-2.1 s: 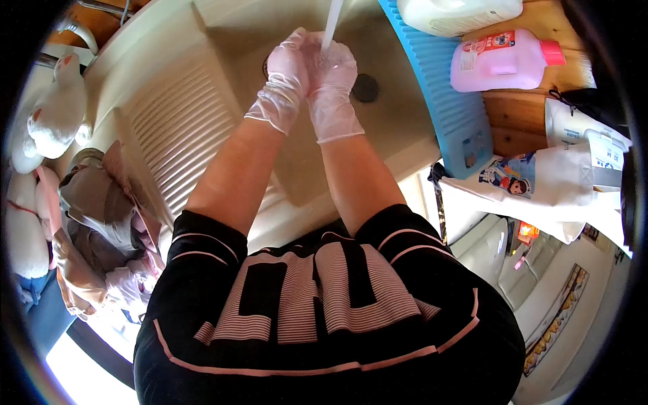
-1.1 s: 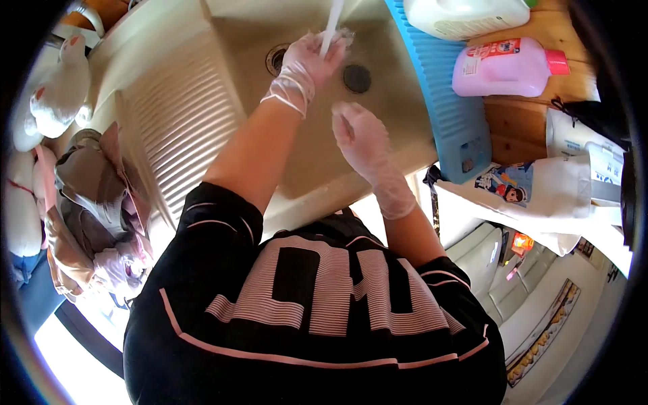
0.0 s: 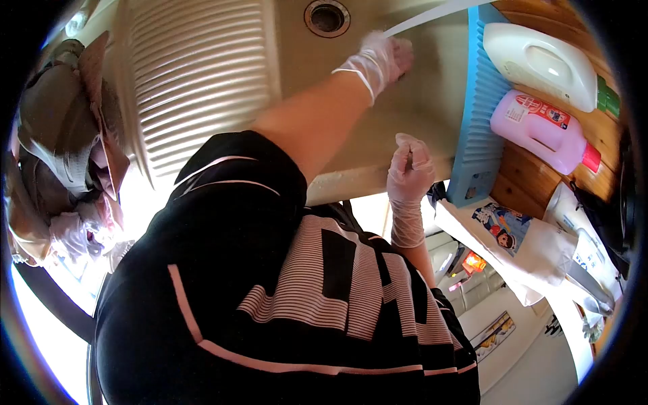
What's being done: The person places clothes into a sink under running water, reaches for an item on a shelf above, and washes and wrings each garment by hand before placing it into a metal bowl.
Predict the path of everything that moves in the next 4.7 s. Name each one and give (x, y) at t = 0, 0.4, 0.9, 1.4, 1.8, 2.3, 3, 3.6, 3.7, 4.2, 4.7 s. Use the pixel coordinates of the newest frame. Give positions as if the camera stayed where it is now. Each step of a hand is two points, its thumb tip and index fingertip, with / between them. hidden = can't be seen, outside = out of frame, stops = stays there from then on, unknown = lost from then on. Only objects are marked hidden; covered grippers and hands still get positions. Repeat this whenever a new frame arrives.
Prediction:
round dark drain stopper: (396, 67) (396, 67) (396, 67) (396, 67) (396, 67) (396, 67) (368, 30) (322, 13) (321, 14) (324, 16) (326, 16)
left hand: (392, 36)/(406, 41) (414, 74)/(410, 70) (396, 55)/(399, 55) (448, 60)/(453, 67) (373, 32)/(400, 28) outside (251, 26)/outside unknown
right hand: (403, 144)/(401, 141) (402, 144)/(401, 141) (402, 148)/(401, 144) (406, 148)/(402, 144) (402, 153)/(398, 145) (384, 99)/(403, 75) (363, 35)/(368, 21) (336, 42)/(322, 13) (340, 44)/(319, 17) (344, 43)/(327, 17) (341, 40)/(322, 16)

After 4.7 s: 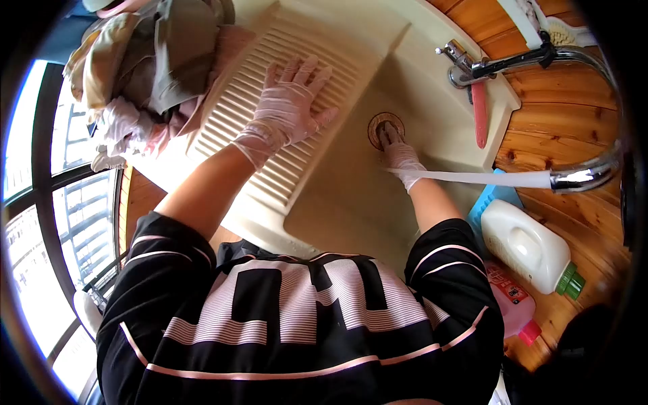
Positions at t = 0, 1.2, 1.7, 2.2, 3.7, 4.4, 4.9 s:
round dark drain stopper: (387, 132) (359, 170) hidden hidden hidden hidden hidden
translucent gray wash bowl: hidden (157, 83) (298, 146) (358, 167) (390, 206) (219, 72) (194, 51)
pile of clothes: (150, 76) (176, 50) (318, 101) (381, 134) (390, 154) stops
left hand: (334, 109)/(325, 66) (144, 132)/(159, 122) (209, 158)/(215, 127) (371, 134)/(409, 103) (482, 262)/(554, 203) (132, 95)/(132, 80) (143, 99)/(136, 90)
right hand: (384, 157)/(384, 129) (317, 177)/(326, 169) (414, 186)/(394, 159) (415, 204)/(410, 183) (386, 166)/(392, 150) (366, 192)/(366, 176) (419, 151)/(423, 154)

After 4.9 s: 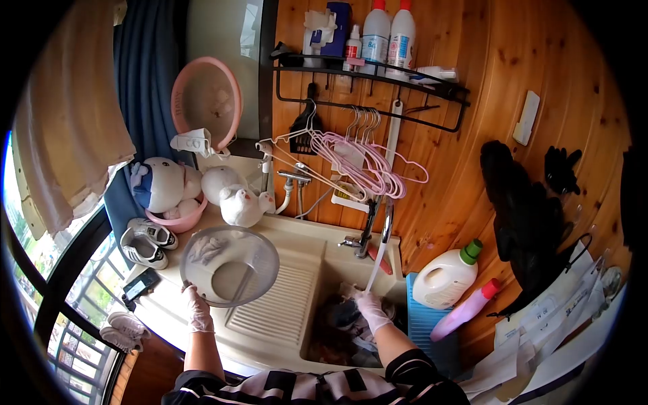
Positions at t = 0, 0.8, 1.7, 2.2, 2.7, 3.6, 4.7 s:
pile of clothes: (346, 329) (351, 323) (348, 327) (351, 329) (357, 317) stops
left hand: (194, 287)/(188, 281) (184, 285)/(171, 278) (320, 328)/(314, 301) (315, 322)/(315, 302) (314, 319)/(314, 303) (313, 316)/(315, 304) (312, 309)/(313, 300)
right hand: (356, 294)/(360, 296) (372, 276)/(367, 273) (364, 304)/(365, 298) (364, 335)/(367, 332) (365, 308)/(369, 307) (446, 61)/(453, 64) (436, 82)/(445, 84)

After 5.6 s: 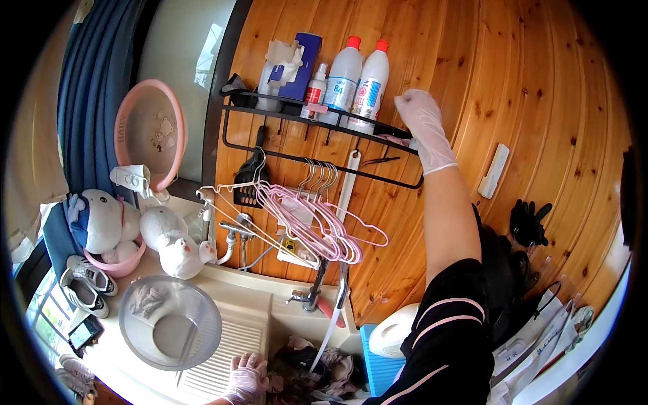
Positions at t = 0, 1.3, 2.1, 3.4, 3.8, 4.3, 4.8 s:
pink packet: (397, 141) (398, 119) (413, 96) (418, 106) (417, 109) stops
right hand: (398, 100)/(410, 106) (405, 94)/(398, 109) (428, 76)/(421, 79) (427, 104)/(424, 89) (401, 101)/(397, 102) (376, 159)/(382, 132) (383, 147)/(383, 132)

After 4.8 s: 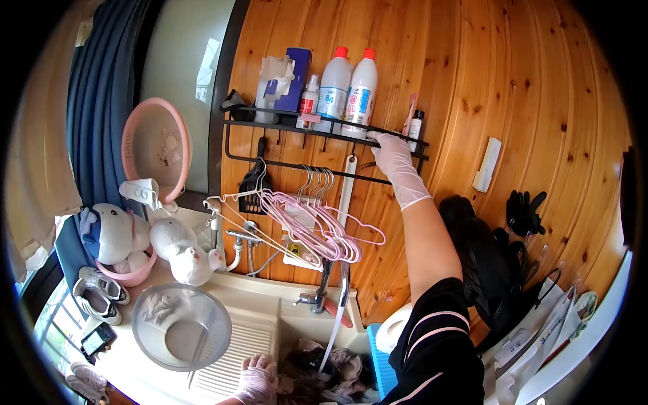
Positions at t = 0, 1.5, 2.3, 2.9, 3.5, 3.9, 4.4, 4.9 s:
thin white stick-like item: hidden hidden hidden hidden hidden (348, 131) (383, 138) (385, 142)
right hand: (376, 150)/(375, 136) (381, 149)/(373, 138) (374, 153)/(379, 138) (371, 156)/(369, 137) (372, 145)/(372, 136) (358, 147)/(357, 133) (397, 127)/(403, 134) (401, 141)/(394, 142)

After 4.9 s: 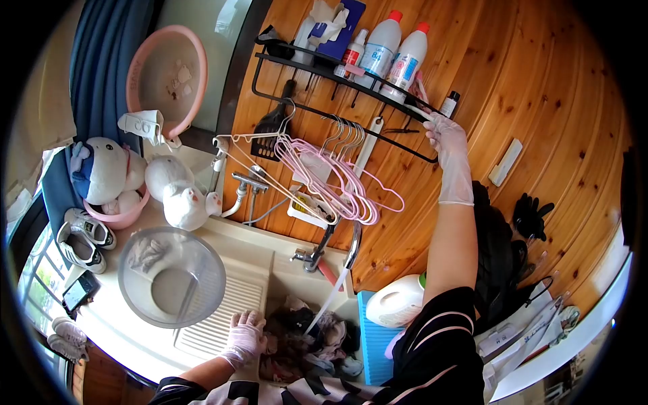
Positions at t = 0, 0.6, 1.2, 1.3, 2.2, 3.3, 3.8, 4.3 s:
left hand: (264, 338)/(263, 321) (264, 337)/(263, 321) (267, 335)/(265, 319) (265, 335)/(264, 319) (263, 335)/(263, 321) (308, 311)/(300, 305) (295, 344)/(291, 345) (292, 335)/(290, 336)
right hand: (439, 116)/(431, 115) (442, 120)/(439, 119) (411, 208)/(411, 231) (375, 242)/(376, 264) (317, 312)/(309, 313) (337, 318)/(341, 327) (313, 310)/(302, 306) (313, 309)/(301, 309)

